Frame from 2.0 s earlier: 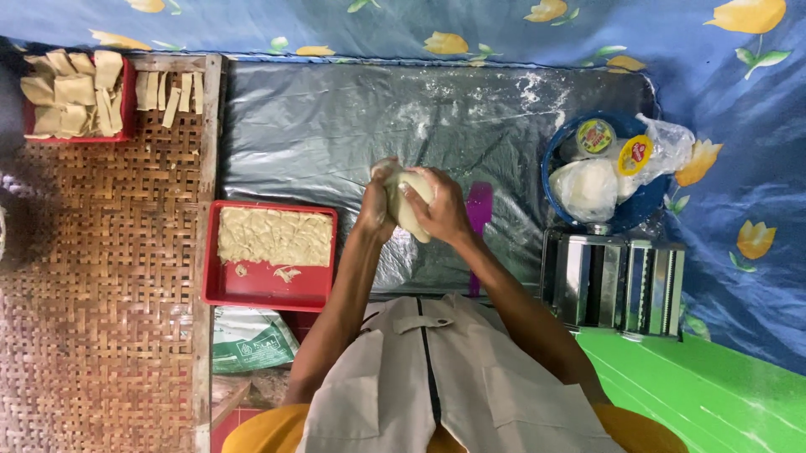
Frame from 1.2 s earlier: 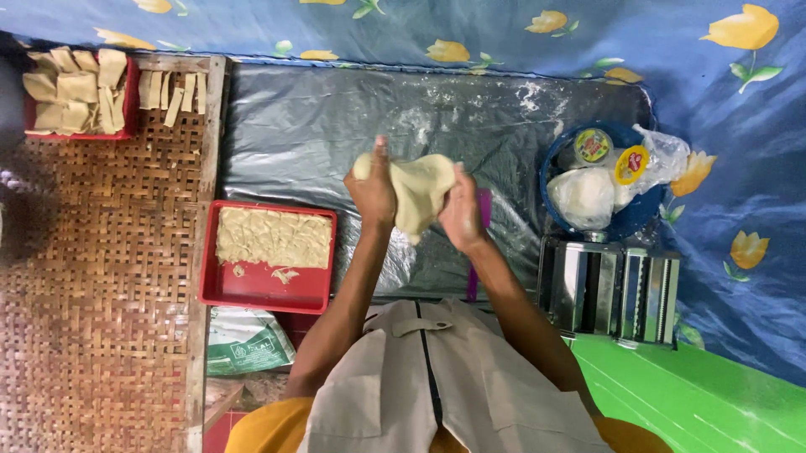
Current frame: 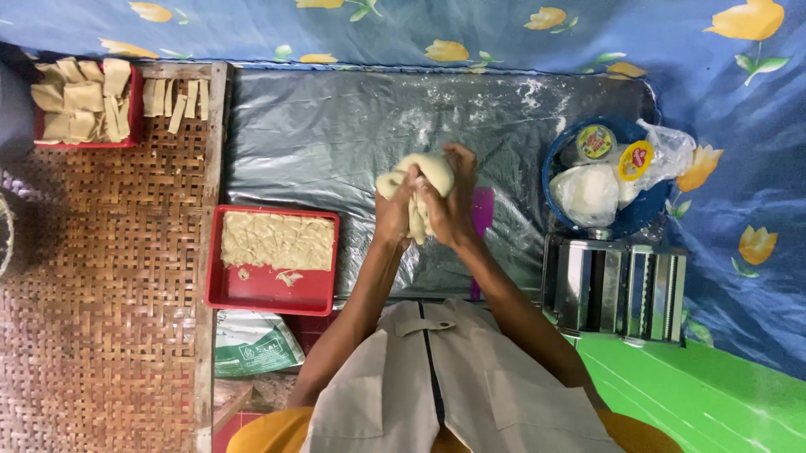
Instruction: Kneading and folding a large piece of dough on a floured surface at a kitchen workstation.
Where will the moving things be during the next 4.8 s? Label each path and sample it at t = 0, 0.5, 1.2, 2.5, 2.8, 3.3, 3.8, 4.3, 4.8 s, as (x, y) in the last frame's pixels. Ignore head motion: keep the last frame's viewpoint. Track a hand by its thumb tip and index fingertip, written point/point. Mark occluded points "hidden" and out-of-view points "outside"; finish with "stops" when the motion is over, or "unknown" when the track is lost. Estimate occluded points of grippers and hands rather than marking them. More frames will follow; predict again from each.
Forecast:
large lump of pale dough: (418, 189) (411, 184) (409, 185) (419, 211) (449, 181) (411, 185) (429, 186) (442, 189) (412, 192)
left hand: (419, 169)/(419, 188) (369, 157)/(397, 152) (372, 156)/(399, 149) (402, 174)/(422, 171) (420, 197)/(380, 162) (413, 151)/(399, 169) (414, 167)/(427, 159) (366, 192)/(376, 180) (390, 161)/(426, 154)
right hand: (420, 180)/(433, 156) (417, 175)/(422, 158) (419, 172)/(426, 158) (422, 181)/(425, 190) (470, 139)/(482, 148) (418, 177)/(421, 169) (432, 171)/(444, 151) (477, 140)/(472, 145) (411, 174)/(422, 142)

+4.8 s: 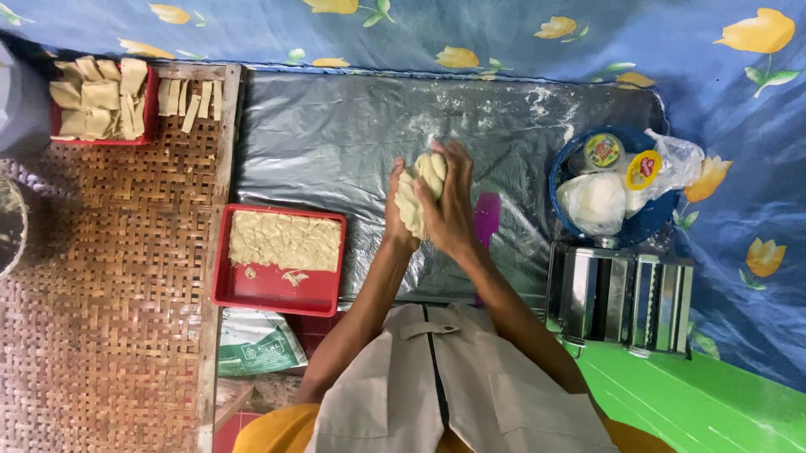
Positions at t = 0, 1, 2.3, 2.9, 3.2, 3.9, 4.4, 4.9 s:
large lump of pale dough: (421, 194) (435, 208) (442, 187) (438, 190) (437, 187) (447, 183) stops
left hand: (399, 163)/(436, 156) (412, 209)/(413, 213) (434, 160)/(434, 144) (438, 209)/(442, 165) (439, 200)/(441, 155) (427, 204)/(422, 169) (432, 195)/(426, 169) (471, 201)/(456, 160)
right hand: (421, 176)/(433, 145) (443, 176)/(433, 193) (444, 145)/(442, 140) (437, 194)/(449, 161) (437, 195)/(449, 156) (420, 191)/(430, 157) (447, 171)/(436, 166) (450, 191)/(465, 159)

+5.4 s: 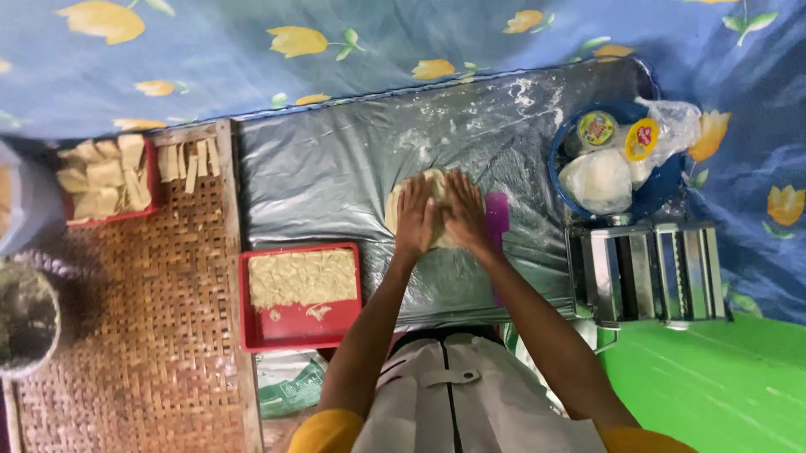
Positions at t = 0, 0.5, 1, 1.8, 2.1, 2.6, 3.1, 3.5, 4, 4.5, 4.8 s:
large lump of pale dough: (432, 209) (418, 209) (414, 207) (415, 202) (418, 204) (419, 201) (418, 203) (418, 206) (423, 209) stops
left hand: (433, 201)/(431, 177) (450, 249)/(421, 210) (447, 243)/(420, 205) (425, 195)/(404, 165) (422, 194)/(402, 166) (422, 223)/(408, 194) (420, 226)/(407, 194) (433, 228)/(428, 190) (425, 223)/(429, 190) (429, 195)/(426, 165) (452, 182)/(441, 162)
right hand: (443, 206)/(446, 172) (404, 209)/(401, 177) (408, 198)/(405, 162) (414, 203)/(420, 170) (420, 205)/(421, 166) (406, 236)/(411, 199) (409, 228)/(412, 196) (421, 215)/(424, 186) (427, 210)/(432, 181) (432, 209)/(432, 177) (432, 203)/(438, 175)

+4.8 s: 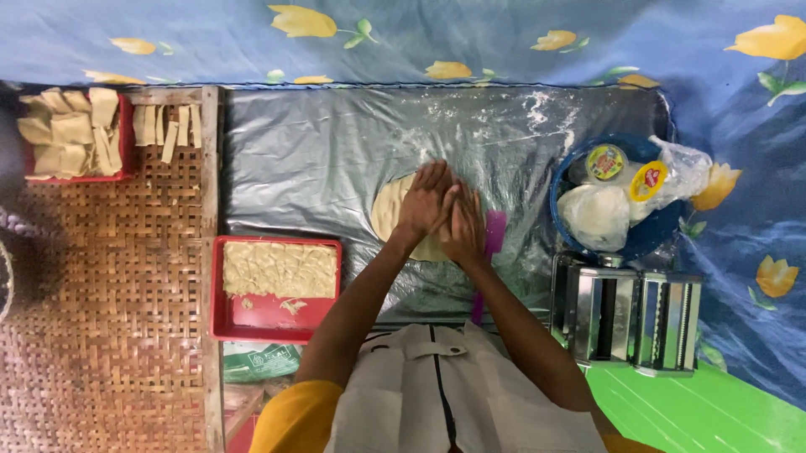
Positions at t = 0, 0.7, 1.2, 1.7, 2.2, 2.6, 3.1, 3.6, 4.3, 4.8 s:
left hand: (460, 190)/(451, 168) (435, 201)/(434, 162) (410, 203)/(416, 177) (401, 193)/(401, 174) (404, 191)/(403, 177) (412, 203)/(403, 184) (398, 239)/(401, 221) (408, 176)/(391, 155) (402, 165)/(395, 165) (416, 188)/(408, 193)
right hand: (438, 209)/(448, 182) (437, 207)/(454, 174) (416, 206)/(418, 176) (421, 203)/(414, 175) (413, 208)/(407, 160) (419, 208)/(414, 183) (421, 245)/(418, 229) (412, 170)/(432, 147) (425, 161)/(428, 162) (418, 192)/(425, 193)

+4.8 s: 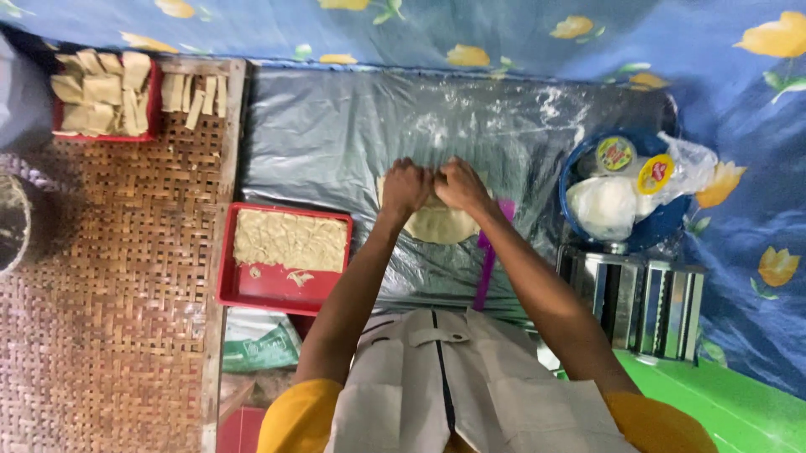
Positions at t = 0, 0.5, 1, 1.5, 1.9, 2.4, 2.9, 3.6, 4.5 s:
large lump of pale dough: (436, 206) (437, 190) (437, 204) (437, 200) (437, 202) (431, 190) (419, 200) (417, 191) (425, 186)
left hand: (430, 173)/(421, 180) (427, 197)/(423, 192) (424, 162)/(420, 158) (426, 166)/(419, 170) (409, 164)/(401, 168) (403, 188)/(380, 177) (418, 173)/(400, 176) (409, 177)/(395, 168) (422, 187)/(398, 161)
right hand: (432, 179)/(438, 181) (444, 188)/(441, 176) (433, 170)/(444, 156) (440, 149)/(448, 154) (450, 155)/(456, 160) (455, 176)/(467, 170) (410, 183)/(408, 175) (437, 155)/(436, 149) (447, 145)/(430, 141)

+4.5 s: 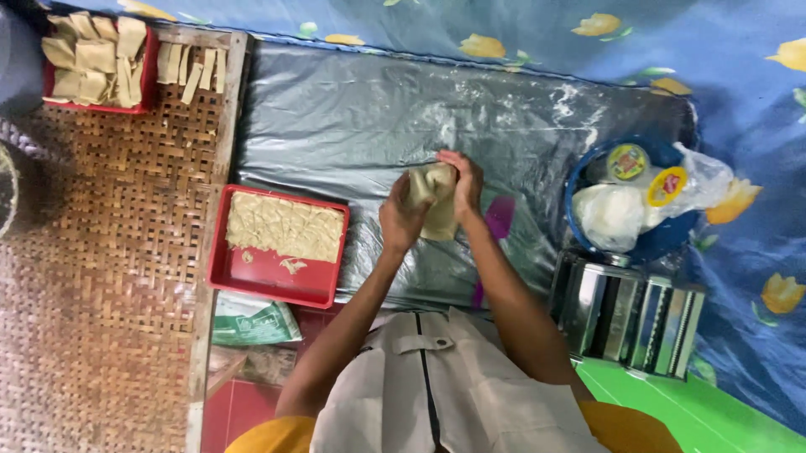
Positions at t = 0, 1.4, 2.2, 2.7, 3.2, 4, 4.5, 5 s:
large lump of pale dough: (433, 199) (429, 212) (449, 206) (449, 210) (453, 219) (448, 216) stops
left hand: (431, 202)/(407, 173) (402, 190)/(411, 171) (417, 191)/(410, 174) (453, 207)/(438, 187) (426, 221)/(439, 203) (445, 178)/(445, 182) stops
right hand: (458, 156)/(441, 149) (420, 197)/(431, 187) (426, 170)/(441, 162) (475, 176)/(481, 156) (478, 179)/(473, 173) (460, 185)/(464, 187) (465, 172)/(467, 186) (476, 178)/(467, 178)

